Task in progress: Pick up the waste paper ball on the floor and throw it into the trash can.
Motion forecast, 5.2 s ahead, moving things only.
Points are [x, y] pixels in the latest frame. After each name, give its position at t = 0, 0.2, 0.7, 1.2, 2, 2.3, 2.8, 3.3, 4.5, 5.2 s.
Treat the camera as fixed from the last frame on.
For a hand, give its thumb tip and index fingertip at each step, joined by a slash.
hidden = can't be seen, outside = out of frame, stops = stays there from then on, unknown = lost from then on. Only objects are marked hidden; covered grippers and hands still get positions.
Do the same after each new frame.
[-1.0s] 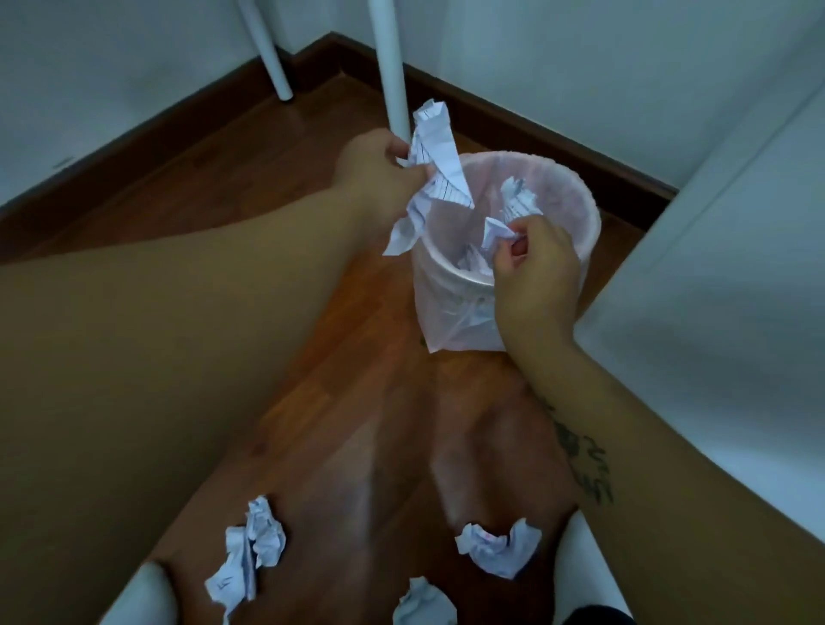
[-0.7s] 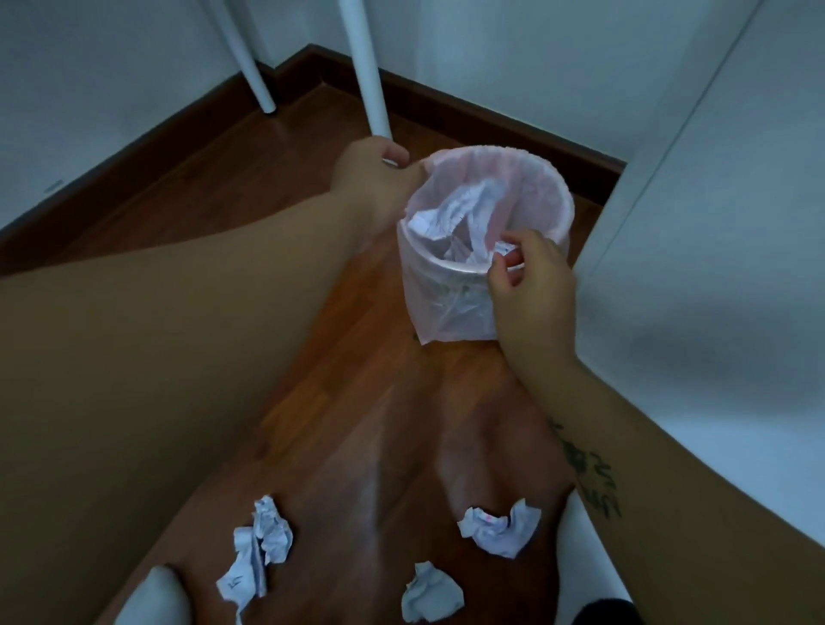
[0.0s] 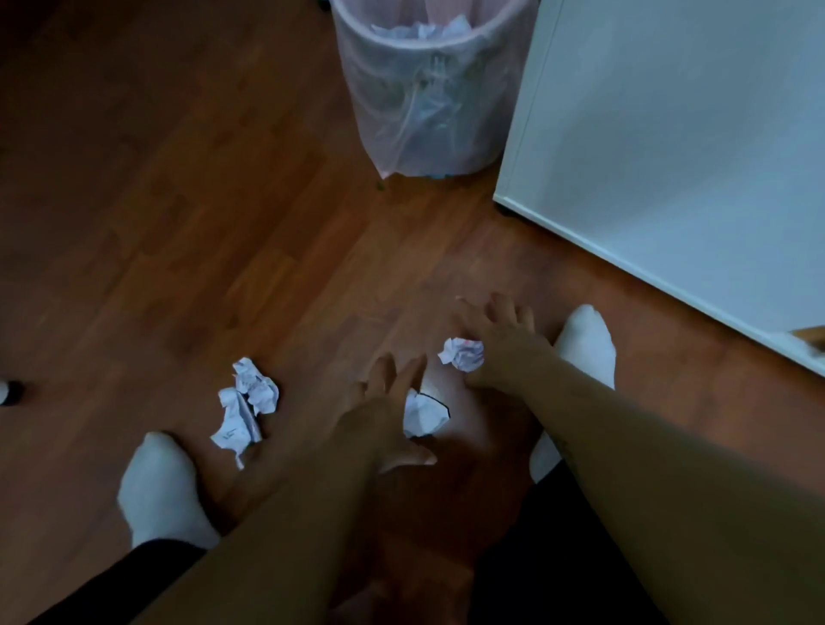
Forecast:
white paper ball: [424, 414] [430, 423] [327, 176] outside hidden hidden hidden hidden hidden hidden
paper ball with pink marks: [464, 353] [466, 368] [420, 100] outside [346, 115] stops
small crumpled paper ball: [255, 385] [255, 385] [255, 385] [255, 385] [255, 385] [255, 385] [255, 385] [241, 388] [216, 89] hidden
crumpled paper with pointed tail: [236, 424] [236, 424] [236, 424] [236, 424] [236, 424] [236, 424] [236, 424] [236, 424] [239, 389] [262, 89]
trash can with pink liner: [436, 77] [436, 77] [436, 77] [436, 77] [421, 58] [354, 103] [317, 139] [317, 139] [317, 139] [311, 161]
left hand: [436, 463]/[421, 358] [424, 443]/[435, 392] [350, 196]/[321, 165] outside [367, 24]/[355, 53] [291, 95]/[288, 126] [176, 305]/[145, 290] [245, 424]/[222, 400] [238, 357]/[218, 351] [228, 155]/[220, 120]
right hand: [459, 377]/[460, 299] [474, 367]/[467, 338] [411, 121]/[426, 97] outside [418, 55]/[416, 69] [349, 116]/[344, 120] [195, 237]/[186, 231] [262, 397]/[222, 360] [212, 101]/[206, 52] [321, 178]/[346, 167]

